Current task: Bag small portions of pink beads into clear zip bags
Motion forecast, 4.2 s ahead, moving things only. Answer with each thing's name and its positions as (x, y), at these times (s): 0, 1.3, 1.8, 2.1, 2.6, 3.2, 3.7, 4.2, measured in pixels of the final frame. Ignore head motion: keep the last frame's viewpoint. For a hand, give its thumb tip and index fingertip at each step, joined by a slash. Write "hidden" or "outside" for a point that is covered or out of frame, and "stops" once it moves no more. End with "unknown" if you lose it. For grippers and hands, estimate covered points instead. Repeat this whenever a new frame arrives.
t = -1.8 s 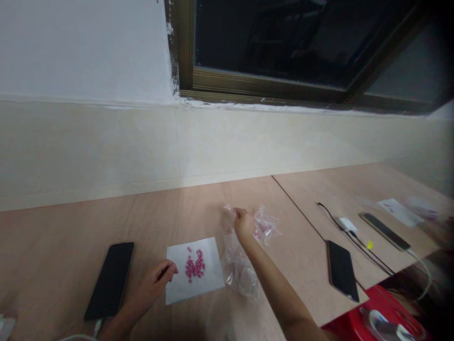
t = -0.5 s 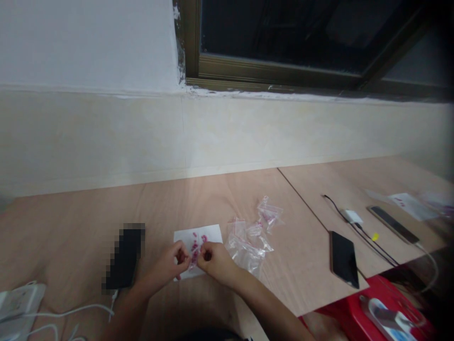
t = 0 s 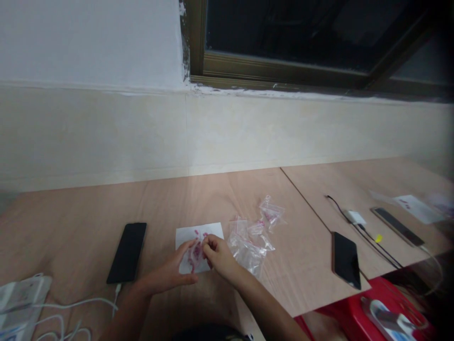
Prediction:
clear zip bag: (196, 254) (189, 249) (189, 243) (187, 242) (197, 259) (204, 268) (205, 268) (201, 266)
left hand: (196, 274)/(198, 243) (181, 250)/(180, 239) (180, 245)/(182, 235) (179, 246)/(180, 234) (186, 241)/(186, 245) (200, 247)/(197, 256) (194, 247)/(190, 258) (189, 247)/(185, 256)
right hand: (202, 245)/(205, 252) (201, 253)/(200, 257) (201, 251)/(201, 256) (202, 250)/(202, 255) (209, 248)/(214, 238) (202, 245)/(207, 250) stops

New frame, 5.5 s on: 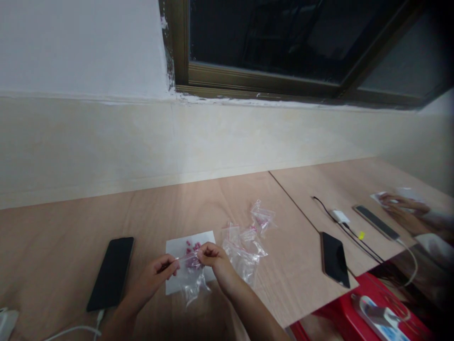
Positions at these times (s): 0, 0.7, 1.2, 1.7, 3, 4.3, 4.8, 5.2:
clear zip bag: (192, 278) (241, 266) (241, 266) hidden hidden hidden hidden hidden
clear zip bag: (248, 235) (253, 236) (266, 219) (203, 253) (192, 266) (190, 262) (180, 272) (177, 267)
left hand: (179, 264)/(176, 274) (176, 259)/(174, 266) (174, 260)/(173, 267) (186, 262)/(187, 263) (196, 282)/(188, 287) (183, 269)/(195, 255) (184, 291)/(185, 256) (175, 277)/(177, 256)
right hand: (197, 254)/(202, 259) (262, 225)/(266, 223) (272, 223)/(271, 222) (221, 246)/(218, 247) (192, 274)/(193, 282) (194, 269)/(193, 268) (189, 263)/(193, 268) (190, 277)/(192, 271)

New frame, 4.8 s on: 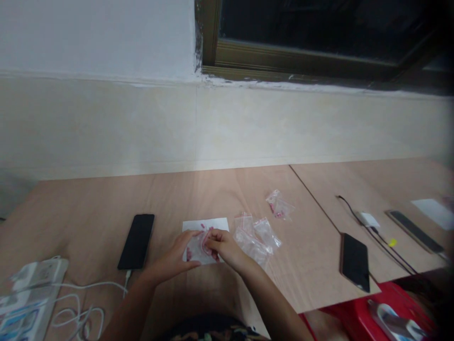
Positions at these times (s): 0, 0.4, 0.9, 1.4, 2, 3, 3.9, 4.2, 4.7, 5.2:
clear zip bag: (197, 246) (194, 243) (192, 243) (194, 240) (191, 237) (203, 242) (214, 255) (216, 260) (211, 254) (210, 246)
left hand: (198, 264)/(200, 235) (190, 252)/(192, 235) (188, 252)/(190, 234) (188, 243)/(188, 231) (182, 240)/(182, 230) (192, 235)/(192, 233) (201, 238)/(197, 247) (206, 241)/(200, 253) (200, 240)/(195, 250) (200, 237)/(196, 245)
right hand: (204, 241)/(207, 246) (205, 253)/(206, 248) (204, 251)/(206, 252) (204, 251)/(206, 251) (234, 220)/(231, 217) (214, 235)/(217, 240) (211, 236)/(217, 241) (207, 239)/(215, 242) (213, 237)/(219, 241) (214, 235)/(214, 236)

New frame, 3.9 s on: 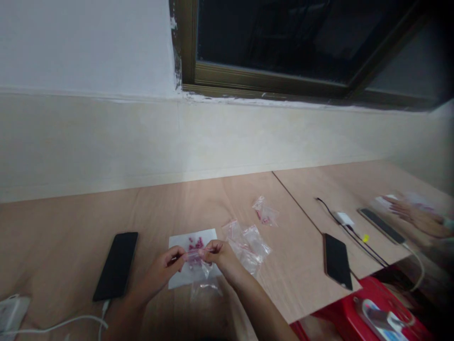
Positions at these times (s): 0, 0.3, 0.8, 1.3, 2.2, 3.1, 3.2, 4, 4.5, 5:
clear zip bag: (202, 273) (204, 278) (199, 272) (197, 264) (209, 260) (245, 259) (245, 259) hidden hidden hidden
clear zip bag: (264, 210) (264, 210) (264, 210) (264, 210) (264, 210) (265, 211) (267, 215) (194, 256) (191, 282) (189, 292)
left hand: (188, 255)/(184, 265) (193, 258)/(188, 272) (187, 257)/(182, 269) (187, 254)/(184, 264) (187, 252)/(188, 259) (181, 254)/(180, 261) (182, 253)/(181, 260) (188, 252)/(185, 264) (195, 276)/(193, 284) (194, 283)/(187, 295)
right hand: (199, 252)/(205, 257) (194, 256)/(203, 258) (200, 253)/(207, 256) (202, 250)/(202, 252) (218, 241)/(220, 248) (270, 216)/(268, 216) (274, 218)/(271, 217) (215, 267)/(205, 248) (191, 271)/(189, 276) (198, 278)/(194, 286)

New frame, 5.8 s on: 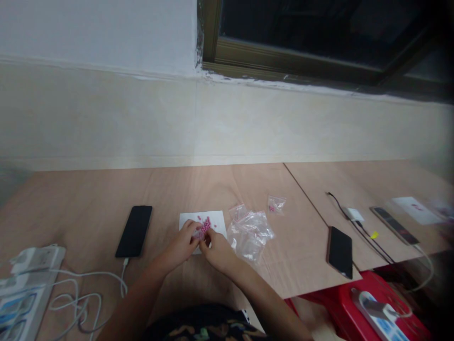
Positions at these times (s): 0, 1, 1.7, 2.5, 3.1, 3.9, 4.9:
clear zip bag: (199, 235) (194, 230) (191, 231) (192, 234) (191, 233) (193, 228) (205, 227)
left hand: (196, 238)/(205, 229) (191, 243)/(191, 227) (190, 242)/(187, 226) (186, 235)/(184, 228) (184, 228)/(184, 223) (185, 219)/(187, 215) (202, 220)/(201, 225)
right hand: (203, 241)/(202, 242) (207, 234)/(209, 227) (199, 237)/(202, 237) (200, 238)/(203, 240) (200, 239)/(203, 241) (200, 237)/(203, 238) (210, 224)/(211, 220)

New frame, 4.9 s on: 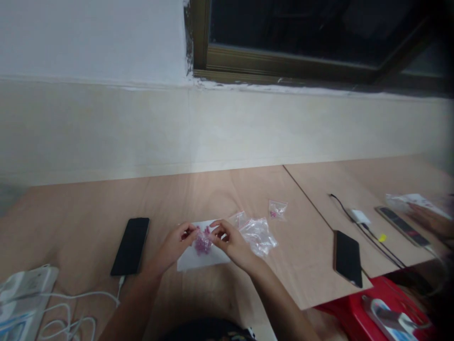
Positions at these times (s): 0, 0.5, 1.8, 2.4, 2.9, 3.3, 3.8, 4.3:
clear zip bag: (204, 242) (203, 255) (236, 215) stops
clear zip bag: (277, 209) (277, 209) hidden (204, 247) (199, 258) (196, 254) (195, 250) (192, 246)
left hand: (200, 233)/(200, 238) (203, 237)/(200, 245) (188, 239)/(187, 248) (199, 250)/(195, 258) (201, 258)/(193, 267) (192, 258)/(187, 260) (193, 260)/(202, 242) (189, 258)/(191, 241)

